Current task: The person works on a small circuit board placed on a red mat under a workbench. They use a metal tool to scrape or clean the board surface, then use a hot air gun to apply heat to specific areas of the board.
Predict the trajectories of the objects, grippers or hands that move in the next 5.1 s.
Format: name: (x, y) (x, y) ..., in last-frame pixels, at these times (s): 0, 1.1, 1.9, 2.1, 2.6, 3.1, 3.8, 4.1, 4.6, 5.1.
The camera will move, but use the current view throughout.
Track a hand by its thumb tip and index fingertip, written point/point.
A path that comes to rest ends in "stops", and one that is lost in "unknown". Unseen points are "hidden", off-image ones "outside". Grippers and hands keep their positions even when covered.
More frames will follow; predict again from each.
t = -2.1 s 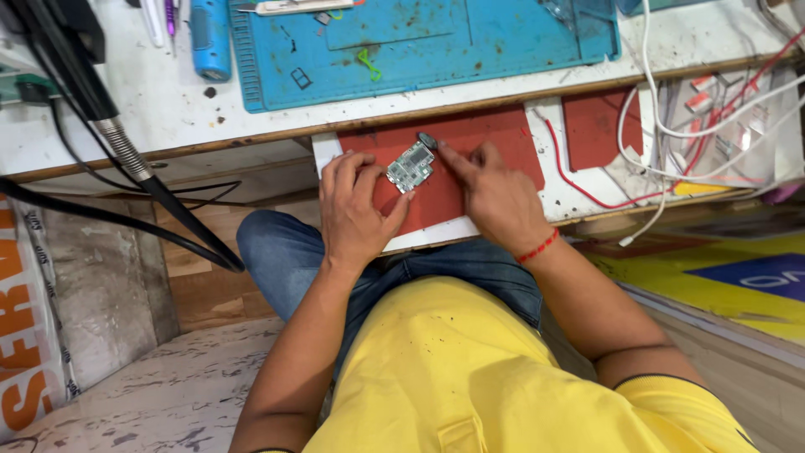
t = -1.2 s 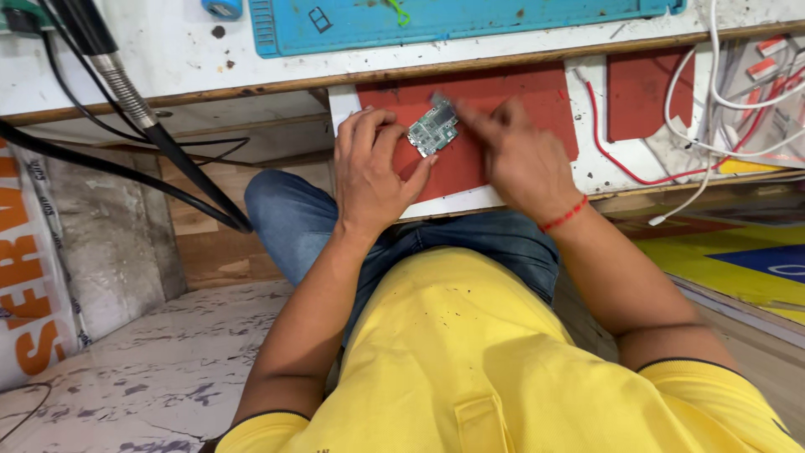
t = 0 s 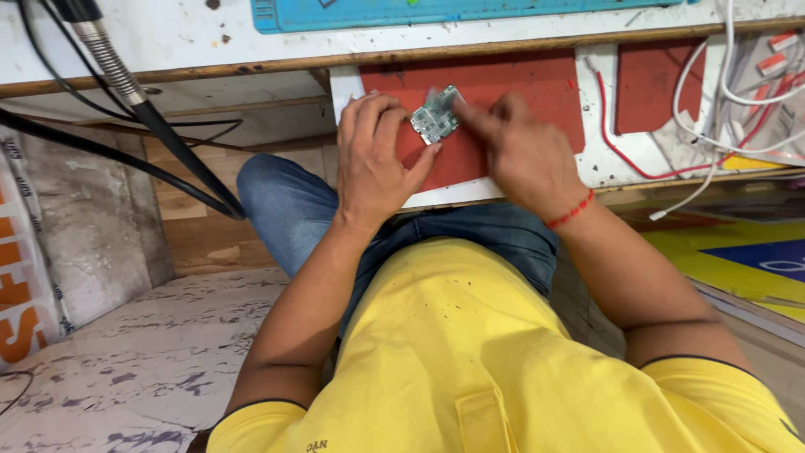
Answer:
purple-handled cleaning brush: (439, 102) (447, 106) (436, 97) (449, 105) (456, 109) (442, 96) (441, 90) (443, 85) (441, 85) (436, 92)
right hand: (493, 149)/(454, 114) (494, 138)/(458, 104) (498, 142)/(457, 104) (497, 147)/(459, 107) (502, 144)/(468, 105) (496, 150)/(458, 114) (488, 145)/(451, 109) stops

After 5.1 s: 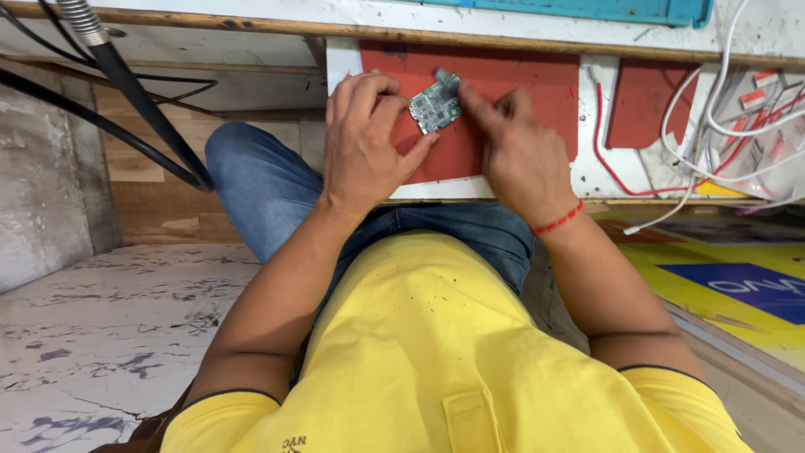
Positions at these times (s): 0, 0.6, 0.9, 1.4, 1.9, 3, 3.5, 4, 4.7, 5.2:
small green circuit board: (435, 106) (440, 107) (433, 109) (433, 103) (435, 103) (445, 112) (442, 113) (438, 111) (419, 179) (419, 179)
purple-handled cleaning brush: (448, 82) (429, 106) (451, 82) (448, 85) (452, 100) (443, 122) (469, 95) (462, 89) hidden hidden
left hand: (432, 142)/(408, 110) (430, 141)/(407, 108) (431, 141)/(409, 105) (432, 141)/(410, 105) (426, 140)/(405, 103) (429, 149)/(411, 105) (435, 143)/(416, 110) (431, 143)/(412, 110) (543, 304)/(555, 219) unknown
right hand: (494, 140)/(460, 96) (481, 141)/(449, 103) (489, 143)/(460, 104) (492, 143)/(460, 105) (497, 158)/(467, 117) (486, 171)/(449, 125) (506, 156)/(478, 113) (494, 149)/(468, 109) (589, 153)/(594, 131) (598, 60)/(604, 31)

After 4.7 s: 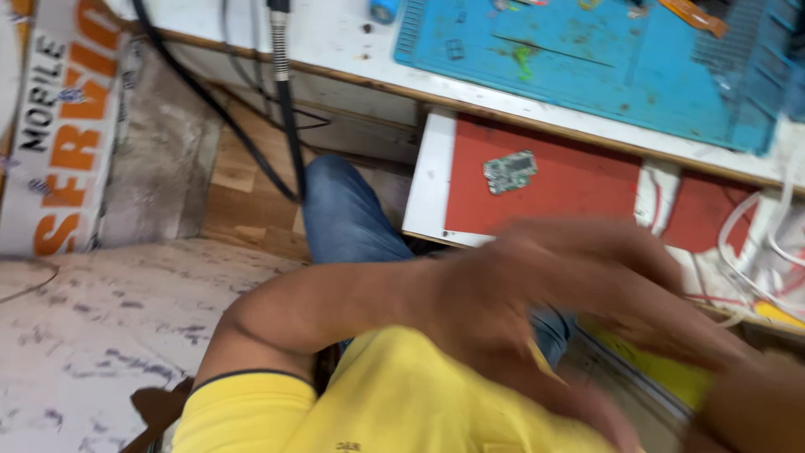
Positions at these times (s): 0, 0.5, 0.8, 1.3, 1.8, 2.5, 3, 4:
purple-handled cleaning brush: hidden hidden hidden hidden (556, 182) (533, 175) (531, 168) (533, 175)
left hand: (584, 336)/(610, 265) outside (463, 103)/(449, 35) (629, 383)/(668, 319) (499, 195)/(492, 156) (508, 197)/(493, 157) (510, 198)/(501, 153) (654, 415)/(705, 359)
right hand: (658, 234)/(668, 215) (683, 151)/(693, 128) (621, 225)/(624, 204) (624, 247)/(626, 224) (574, 236)/(567, 189) (557, 222)/(547, 181) (555, 217)/(547, 177) (551, 222)/(546, 189)

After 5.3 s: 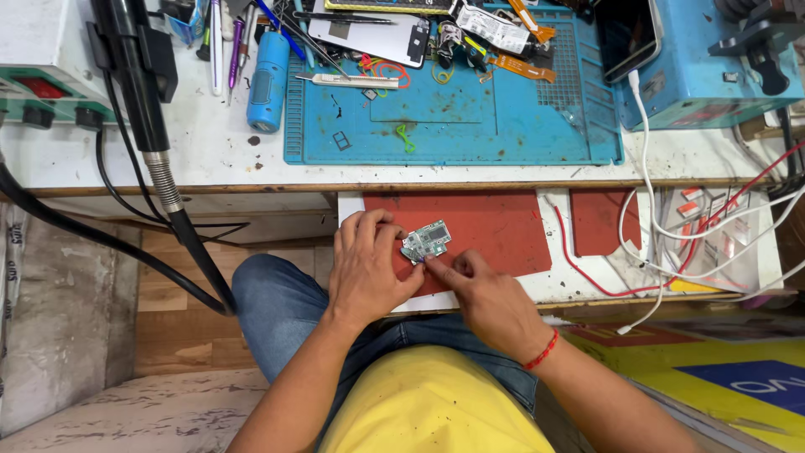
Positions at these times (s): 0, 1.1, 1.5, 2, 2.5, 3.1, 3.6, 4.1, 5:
purple-handled cleaning brush: (418, 250) (436, 225) (424, 245) (421, 248) (429, 246) (440, 221) (438, 223) stops

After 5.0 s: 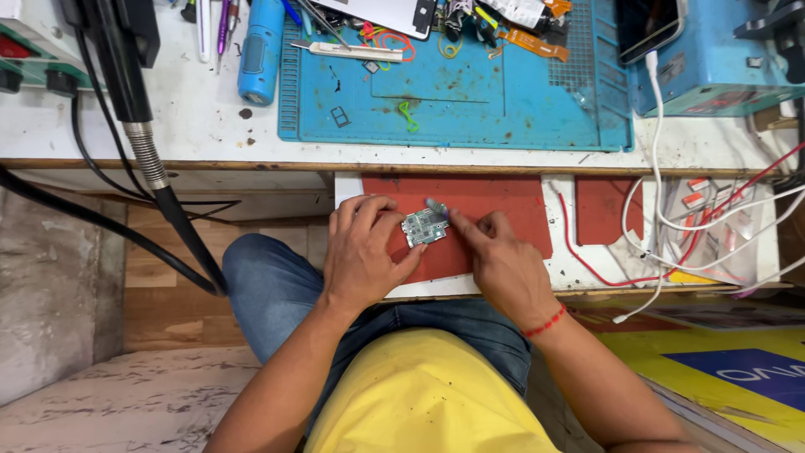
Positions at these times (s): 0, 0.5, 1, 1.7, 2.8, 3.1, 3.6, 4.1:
purple-handled cleaning brush: (439, 209) (436, 204) (441, 204) (440, 199) (426, 232) (432, 227) (425, 228) (423, 228)

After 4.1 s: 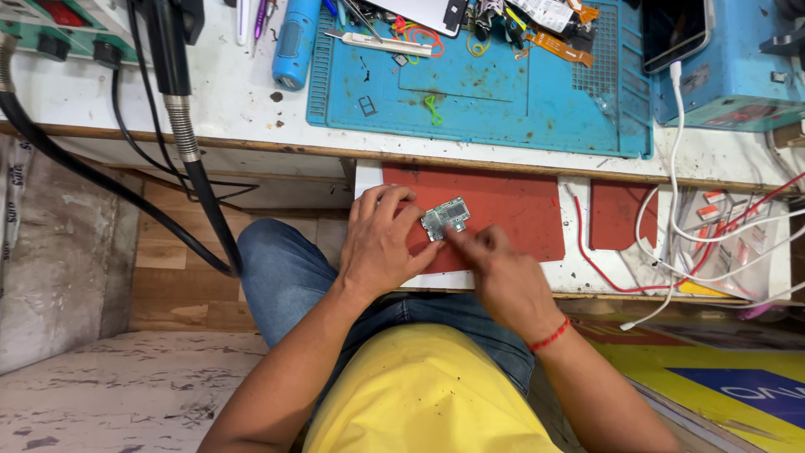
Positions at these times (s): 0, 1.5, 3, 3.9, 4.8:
purple-handled cleaning brush: (438, 224) (440, 226) (437, 230) (454, 204) (452, 201)

